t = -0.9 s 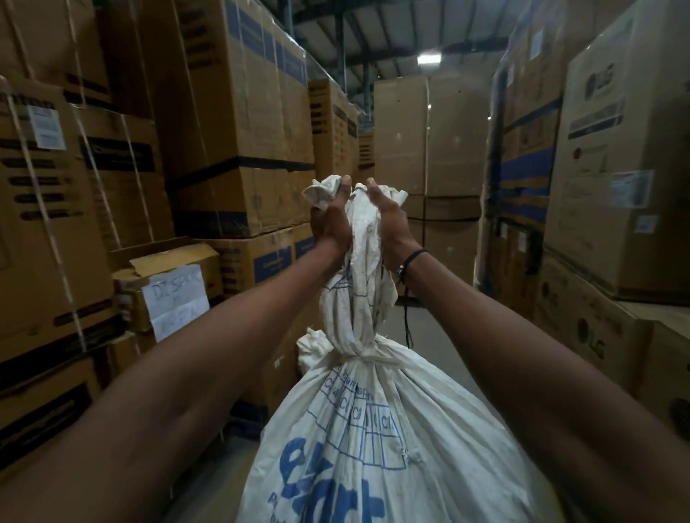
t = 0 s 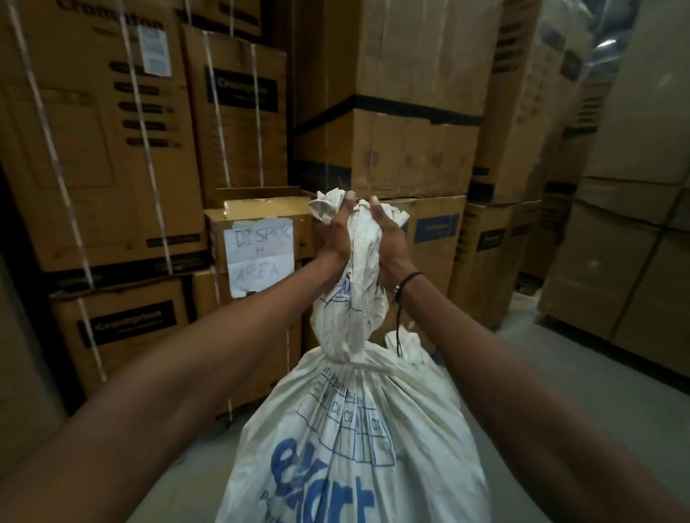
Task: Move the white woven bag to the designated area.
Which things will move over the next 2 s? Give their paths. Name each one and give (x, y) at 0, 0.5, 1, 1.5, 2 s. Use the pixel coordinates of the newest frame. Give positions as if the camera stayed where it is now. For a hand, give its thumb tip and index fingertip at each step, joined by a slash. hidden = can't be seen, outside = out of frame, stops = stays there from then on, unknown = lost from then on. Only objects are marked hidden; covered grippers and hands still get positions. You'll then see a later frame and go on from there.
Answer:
white woven bag with blue ekart logo: (356, 404) (339, 375) (306, 360) (298, 353) (293, 364)
left hand: (354, 194)/(351, 203) (316, 242)/(311, 253) (286, 269)/(286, 280) (271, 305)/(268, 318) (272, 331)/(270, 334)
right hand: (359, 201)/(356, 217) (321, 242)/(319, 258) (289, 272)/(290, 283) (278, 302)/(281, 310) (277, 325)/(281, 336)

